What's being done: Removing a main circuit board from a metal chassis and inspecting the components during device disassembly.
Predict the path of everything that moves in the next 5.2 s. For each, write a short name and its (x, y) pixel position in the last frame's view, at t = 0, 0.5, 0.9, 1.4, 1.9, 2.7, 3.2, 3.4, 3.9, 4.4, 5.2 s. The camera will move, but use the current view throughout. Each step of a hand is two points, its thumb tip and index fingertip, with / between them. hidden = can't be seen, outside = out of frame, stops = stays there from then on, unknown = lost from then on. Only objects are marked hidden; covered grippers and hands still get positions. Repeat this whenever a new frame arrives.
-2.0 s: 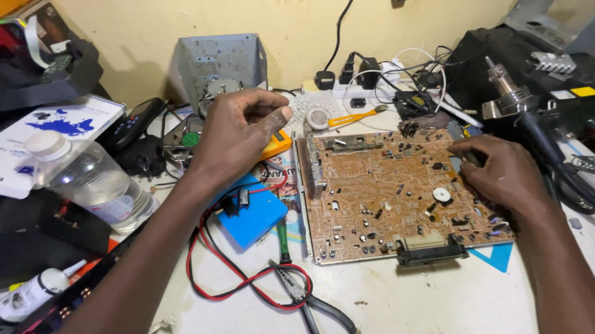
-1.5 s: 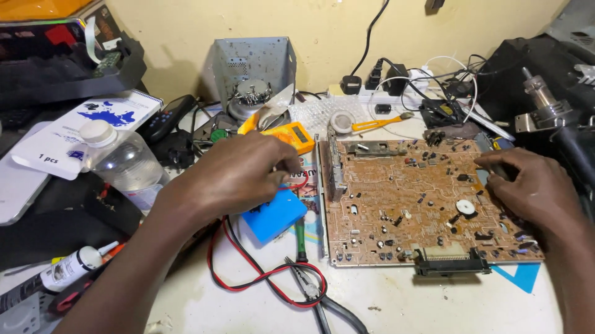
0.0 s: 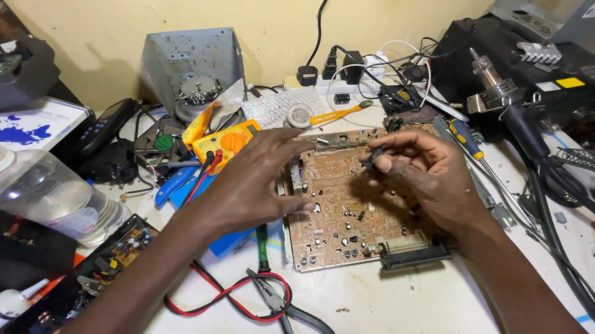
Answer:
brown main circuit board: (370, 199) (372, 198) (375, 189) (389, 164) (397, 147) (376, 144) (380, 146) (381, 147) (383, 150) (385, 153) (376, 146)
small black plastic support clip: (376, 158) (394, 151) (403, 146) (526, 198) (330, 231) (319, 210) stops
left hand: (311, 206)/(317, 143) (313, 206)/(297, 122) (314, 180)/(288, 108) (310, 142)/(294, 116) (307, 120)/(278, 136) (303, 120)/(260, 132) (307, 122)/(261, 133) (307, 122)/(263, 133) (308, 121)/(264, 134) (306, 123)/(267, 136) (307, 122)/(258, 133)
right hand: (379, 165)/(375, 146) (399, 166)/(396, 136) (413, 156)/(409, 130) (529, 201)/(514, 169) (334, 239)/(320, 219) (326, 211)/(322, 197) (324, 208)/(324, 196) (323, 207)/(325, 197) (320, 210)/(326, 205) (319, 220)/(320, 202) (226, 233)/(224, 222)

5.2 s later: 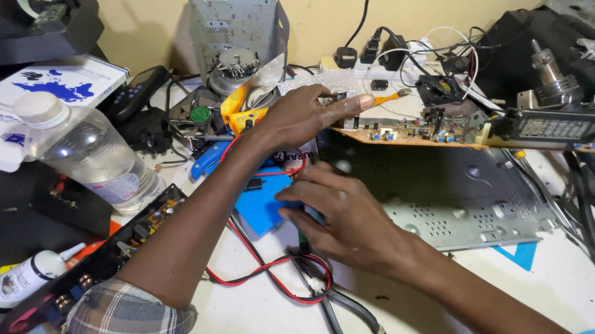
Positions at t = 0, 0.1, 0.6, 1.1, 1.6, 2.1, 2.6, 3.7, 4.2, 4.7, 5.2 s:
brown main circuit board: (448, 133) (451, 137) (446, 138) (426, 134) (424, 138) (425, 135) (422, 137) (419, 146) (427, 148) stops
small black plastic support clip: (254, 184) (254, 184) (360, 177) (474, 170) (514, 193) (466, 166) (559, 195) (516, 209) (512, 205) (507, 206) (507, 205)
left hand: (371, 101)/(312, 110) (371, 104)/(312, 110) (368, 102)/(341, 112) (359, 98)/(330, 121) (351, 99)/(323, 123) (349, 96)/(312, 120) (347, 99)/(308, 120) (355, 102)/(337, 108) (359, 104)/(338, 112) (358, 104)/(339, 107) (359, 104)/(338, 101)
right hand: (279, 211)/(275, 200) (258, 202)/(254, 186) (260, 202)/(270, 199) (490, 185)/(485, 181) (507, 199)/(495, 191) (463, 163)/(456, 152) (560, 199)/(565, 185) (518, 208)/(527, 202) (516, 206)/(524, 200) (509, 204)/(521, 198) (508, 206)/(521, 196)

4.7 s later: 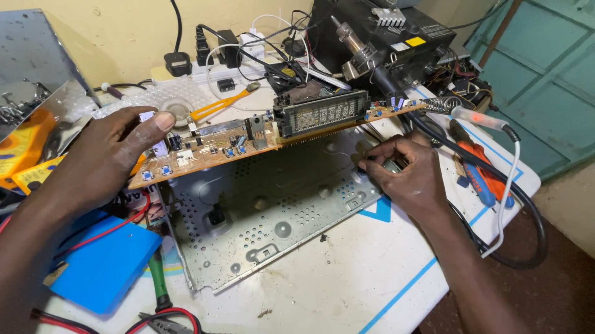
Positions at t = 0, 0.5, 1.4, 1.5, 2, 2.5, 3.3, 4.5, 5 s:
brown main circuit board: (270, 137) (270, 137) (274, 140) (274, 139) (272, 140) (274, 139) (273, 145) (285, 165) (286, 172)
left hand: (167, 115)/(168, 119) (166, 115)/(164, 113) (168, 118)/(160, 109) (168, 118)/(161, 109) (169, 118)/(161, 108) (170, 117)/(163, 110) (170, 122)/(156, 105) (185, 179)/(142, 105) (197, 200)/(140, 118)
right hand: (362, 164)/(369, 156) (362, 166)/(369, 153) (370, 164)/(366, 155) (371, 164)/(366, 154) (371, 163)/(367, 155) (368, 166)/(363, 160) (370, 172)/(367, 159) (407, 151)/(396, 124) (403, 156)/(396, 121)

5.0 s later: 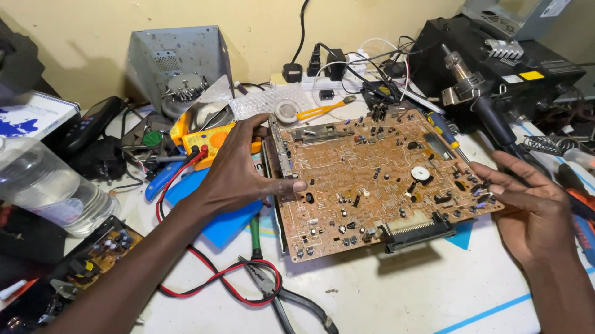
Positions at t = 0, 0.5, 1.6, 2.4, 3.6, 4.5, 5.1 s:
brown main circuit board: (372, 181) (374, 179) (373, 181) (365, 182) (364, 185) stops
left hand: (300, 186)/(269, 115) (301, 183)/(269, 113) (304, 186)/(271, 114) (300, 190)/(269, 114) (299, 193)/(272, 113) (292, 163)/(278, 120) (293, 198)/(301, 205)
right hand: (495, 191)/(494, 156) (495, 191)/(494, 155) (494, 191)/(487, 157) (489, 197)/(486, 161) (468, 202)/(461, 175) (472, 196)/(452, 188) (458, 186)/(449, 172)

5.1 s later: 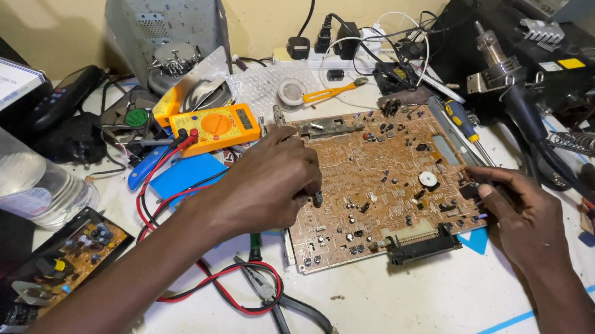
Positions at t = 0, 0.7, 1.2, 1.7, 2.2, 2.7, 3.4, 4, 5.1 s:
left hand: (303, 195)/(311, 203) (298, 195)/(308, 200) (325, 207)/(317, 192) (334, 210)/(321, 190) (327, 212)/(316, 190) (329, 211)/(316, 193) (339, 209)/(329, 192) (343, 204)/(330, 192) (337, 209)/(318, 202)
right hand: (483, 188)/(473, 171) (485, 183)/(476, 169) (485, 197)/(479, 159) (470, 191)/(466, 170) (479, 194)/(471, 174) (479, 198)/(479, 177) (497, 182)/(491, 168) (493, 167)/(491, 157) (470, 152)/(464, 147)

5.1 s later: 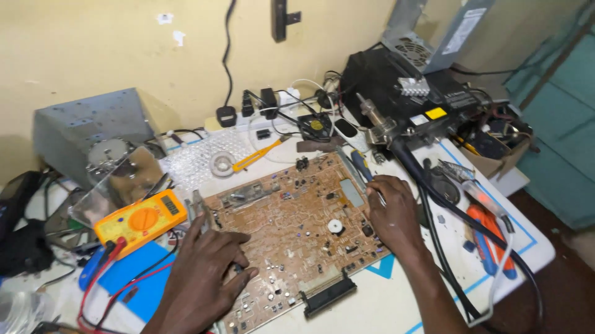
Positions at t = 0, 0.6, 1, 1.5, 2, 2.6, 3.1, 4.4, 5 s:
blue and yellow screwdriver: (363, 170) (368, 172) (372, 179) (372, 181) (375, 184) (379, 179) stops
left hand: (257, 273)/(241, 270) (254, 268)/(241, 265) (253, 272)/(241, 267) (255, 271)/(246, 258) (251, 272)/(244, 257) (218, 238)/(202, 199) (206, 212)/(195, 184) (215, 232)/(217, 217) (245, 271)/(236, 261)
right hand: (370, 191)/(367, 185) (384, 198)/(374, 193) (387, 207)/(383, 197) (390, 235)/(382, 221) (405, 240)/(397, 222) (382, 233)/(376, 222) (385, 232)/(378, 220) (389, 230)/(383, 222) (390, 230)/(383, 222)

